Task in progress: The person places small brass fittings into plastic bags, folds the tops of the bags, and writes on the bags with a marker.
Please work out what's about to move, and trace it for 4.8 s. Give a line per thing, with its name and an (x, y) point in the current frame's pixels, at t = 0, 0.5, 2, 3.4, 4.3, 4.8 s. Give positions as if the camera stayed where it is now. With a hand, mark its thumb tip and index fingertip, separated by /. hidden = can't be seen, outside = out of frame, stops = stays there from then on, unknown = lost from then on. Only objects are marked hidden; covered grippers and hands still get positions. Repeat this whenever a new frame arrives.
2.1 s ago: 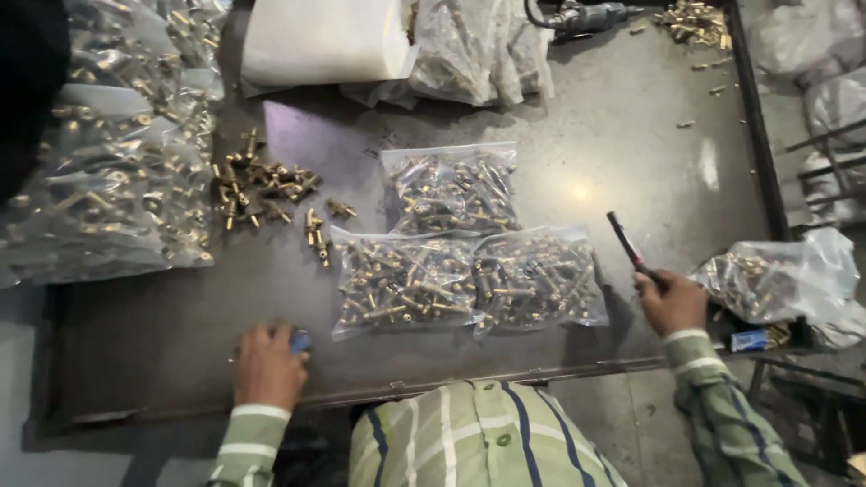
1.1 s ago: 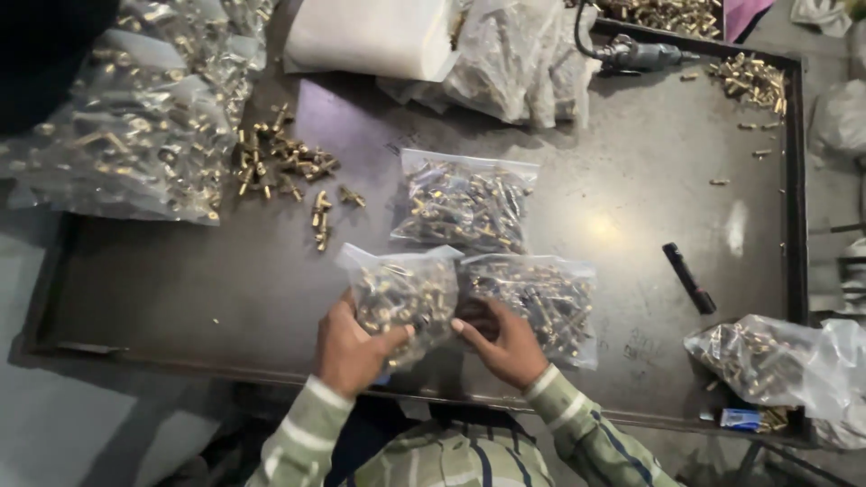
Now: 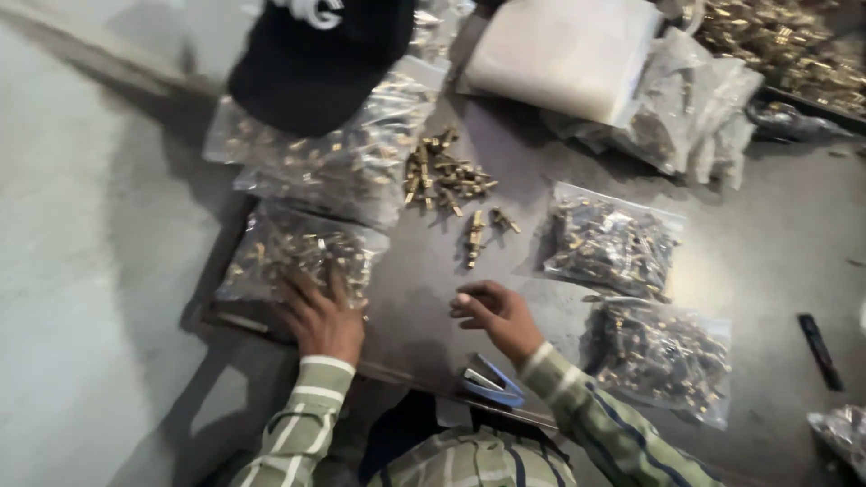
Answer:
clear bag of brass fittings: (613, 241) (610, 246) (332, 257) (269, 253) stops
clear bag of brass fittings: (659, 358) (659, 358) (659, 358) (659, 360) (695, 412) (462, 383)
left hand: (368, 305)/(335, 260) (595, 252)/(557, 226) (277, 221)/(244, 247) (673, 345)/(608, 326) (705, 401)/(678, 361) (442, 345)/(417, 330)
right hand: (465, 297)/(459, 292) (650, 246)/(660, 267) (377, 252)/(384, 266) (702, 367)/(723, 375) (779, 415)/(716, 375) (509, 376)/(500, 362)

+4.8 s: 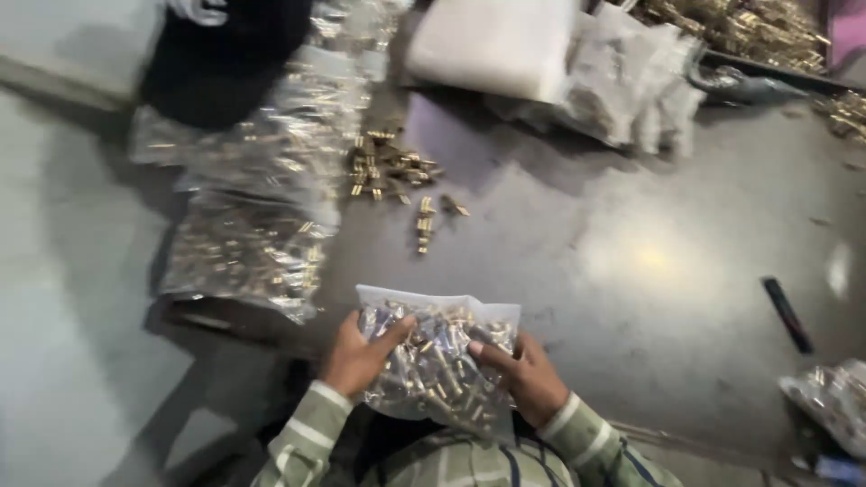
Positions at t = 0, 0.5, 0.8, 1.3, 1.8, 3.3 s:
clear bag of brass fittings: (436, 360) (268, 240) (251, 243) (258, 230) stops
blue stapler: (460, 362) (460, 362) (440, 347) (448, 367) (443, 365) (443, 346)
small bunch of brass fittings: (424, 225) (424, 225) (424, 225) (424, 225) (424, 225) (418, 203)
left hand: (410, 322)/(390, 312) (234, 232)/(179, 221) (294, 288)/(215, 227) (309, 295)/(238, 245) (416, 364)/(418, 323) (449, 247)/(453, 223)
right hand: (475, 347)/(470, 336) (331, 252)/(335, 246) (411, 347)/(418, 323) (451, 398)/(450, 357) (465, 375)/(457, 349) outside

